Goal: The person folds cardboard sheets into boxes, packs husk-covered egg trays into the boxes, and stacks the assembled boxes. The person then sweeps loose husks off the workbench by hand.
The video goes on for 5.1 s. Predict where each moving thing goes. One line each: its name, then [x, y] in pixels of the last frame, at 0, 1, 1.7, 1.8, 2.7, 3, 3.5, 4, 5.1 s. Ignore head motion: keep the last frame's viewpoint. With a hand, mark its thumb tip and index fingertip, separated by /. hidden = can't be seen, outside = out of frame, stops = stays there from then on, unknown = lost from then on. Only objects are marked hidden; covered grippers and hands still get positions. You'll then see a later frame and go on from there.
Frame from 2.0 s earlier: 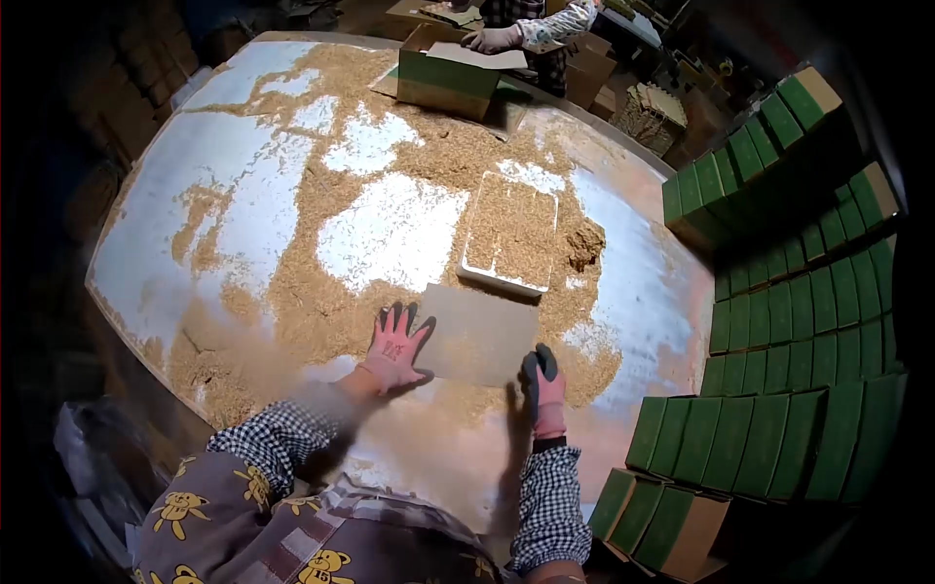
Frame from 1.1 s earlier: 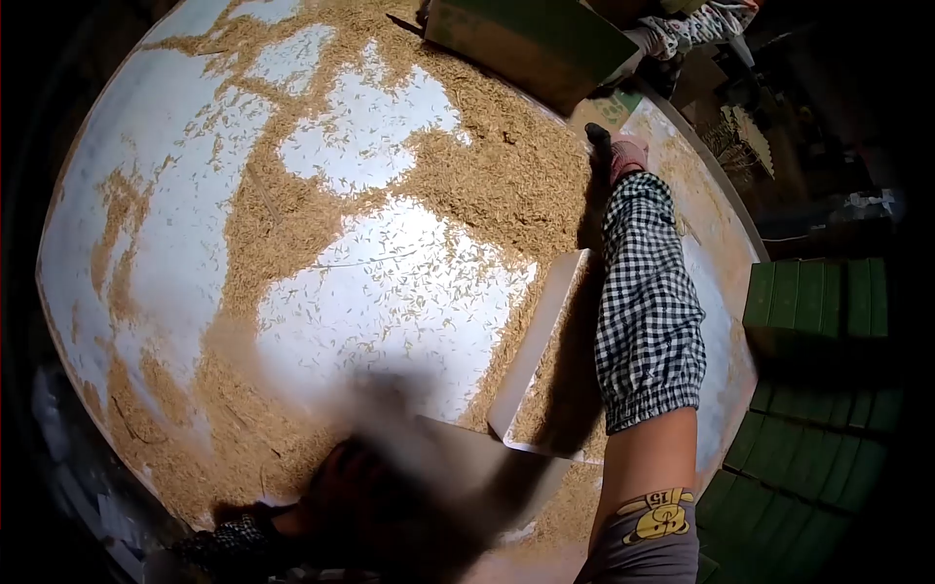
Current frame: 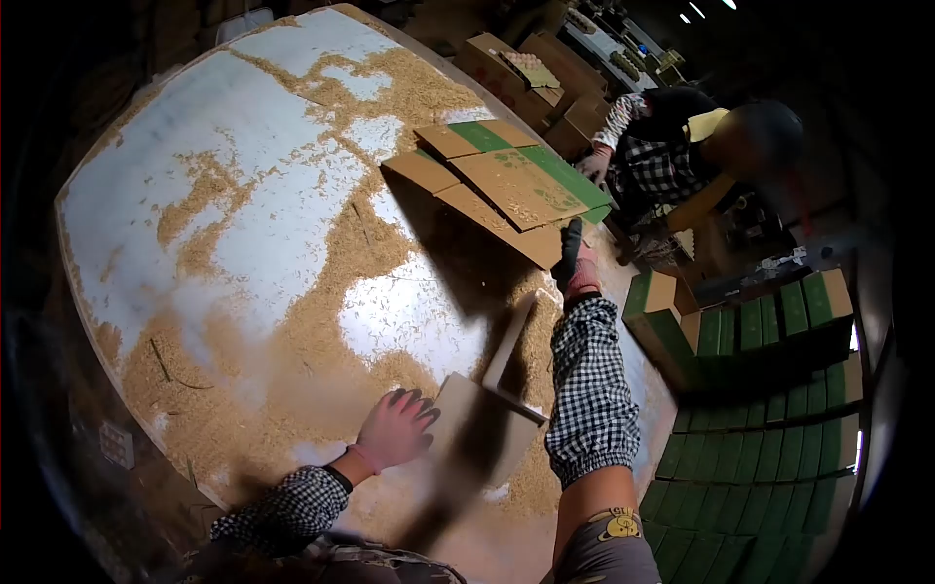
green and brown cardboard box: [489, 204] outside outside outside outside [400, 558] [389, 554] [427, 574] [464, 582]
husk-covered white foam egg tray: [526, 355] [526, 355] [526, 355] [526, 355] [526, 355] [507, 360] [526, 393] [620, 476] [433, 537]
plain grey-brown cardboard sheet: [482, 426] [482, 426] [482, 426] [482, 426] [482, 426] [482, 426] [482, 426] [482, 426] [493, 464]
left hand: [430, 440]/[432, 414] outside outside/[416, 554] [407, 573]/[394, 524] outside [332, 551]/[314, 506] [316, 542]/[300, 510] [374, 528]/[370, 494] [462, 453]/[462, 431]
right hand: [567, 220]/[561, 231] [536, 582]/[569, 552] [534, 559]/[563, 556] [523, 574]/[549, 558] [467, 565]/[489, 537] [516, 392]/[549, 361] [591, 376]/[583, 375] [663, 535]/[648, 516] [477, 580]/[497, 572]

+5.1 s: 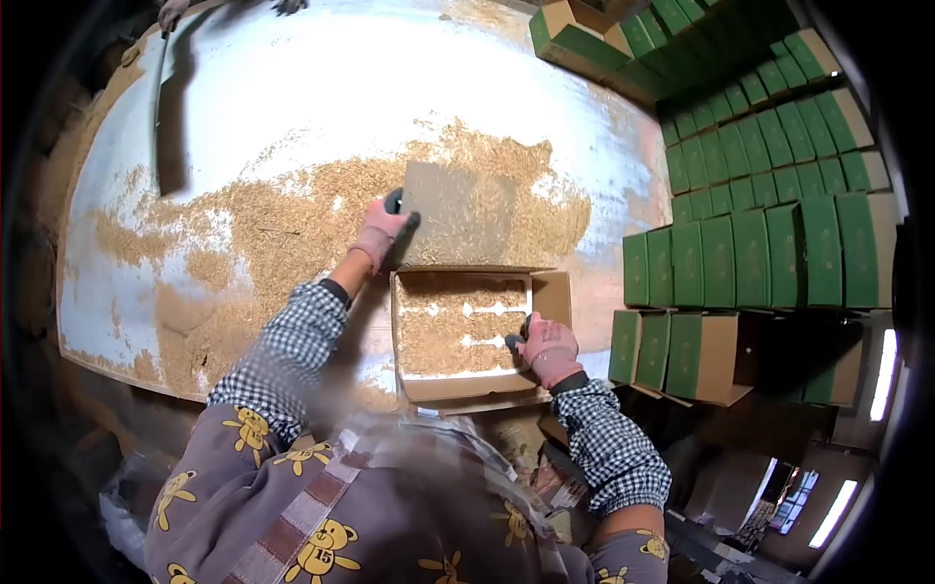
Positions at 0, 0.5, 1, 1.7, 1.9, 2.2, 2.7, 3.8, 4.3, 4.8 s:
green and brown cardboard box: [479, 336] [489, 326] [450, 309] [669, 278] [719, 319] [698, 308] [724, 343] [716, 355] [716, 355] hidden
plain grey-brown cardboard sheet: [459, 213] [496, 331] [473, 328] [695, 321] [748, 366] [726, 353] [741, 345] hidden hidden hidden
pile of loose husks: [307, 234] [307, 234] [307, 234] [307, 234] [307, 234] [307, 234] [307, 234] [369, 223] [209, 323] [217, 339]
left hand: [411, 210]/[404, 194] [417, 380]/[441, 361] [369, 315]/[368, 287] [613, 341]/[625, 309] [685, 373]/[690, 354] [670, 361]/[665, 346] [678, 371]/[685, 349] [556, 322]/[560, 311] [163, 309]/[153, 295] [401, 398]/[399, 369]
right hand: [516, 344]/[533, 327] [550, 328]/[551, 309] [497, 319]/[521, 288] [746, 420]/[751, 414] [743, 378]/[750, 379] [733, 388]/[737, 385] [727, 383]/[731, 375] [559, 205]/[571, 190] [260, 294]/[259, 251] [406, 312]/[425, 292]

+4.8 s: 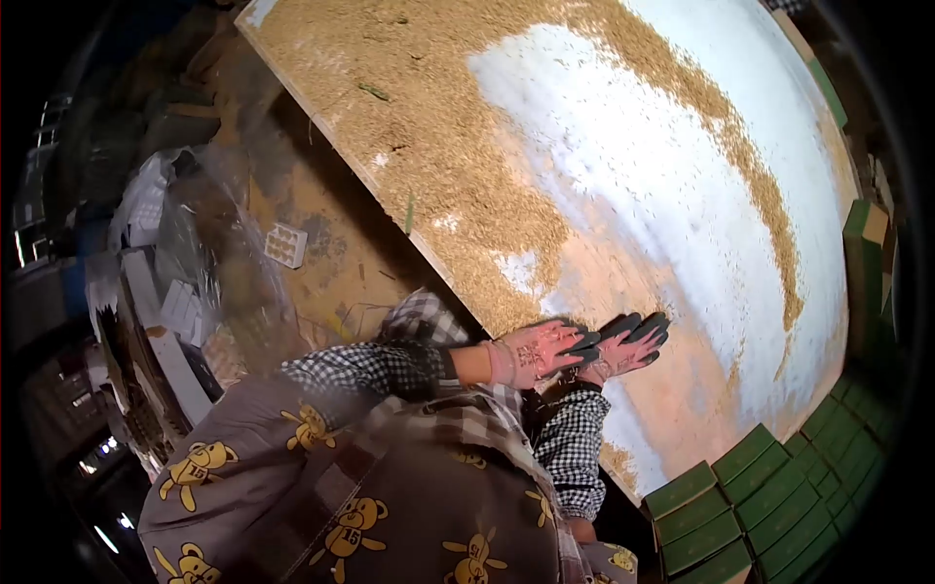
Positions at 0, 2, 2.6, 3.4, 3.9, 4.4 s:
pile of loose husks: [431, 146] outside outside outside [252, 38] hidden
left hand: [552, 379]/[576, 356] [294, 5]/outside [259, 5]/outside [285, 25]/[297, 1] [214, 29]/[223, 31] [285, 90]/[295, 92]
right hand: [630, 321]/[656, 322] outside outside outside [241, 8]/outside [281, 161]/[290, 158]

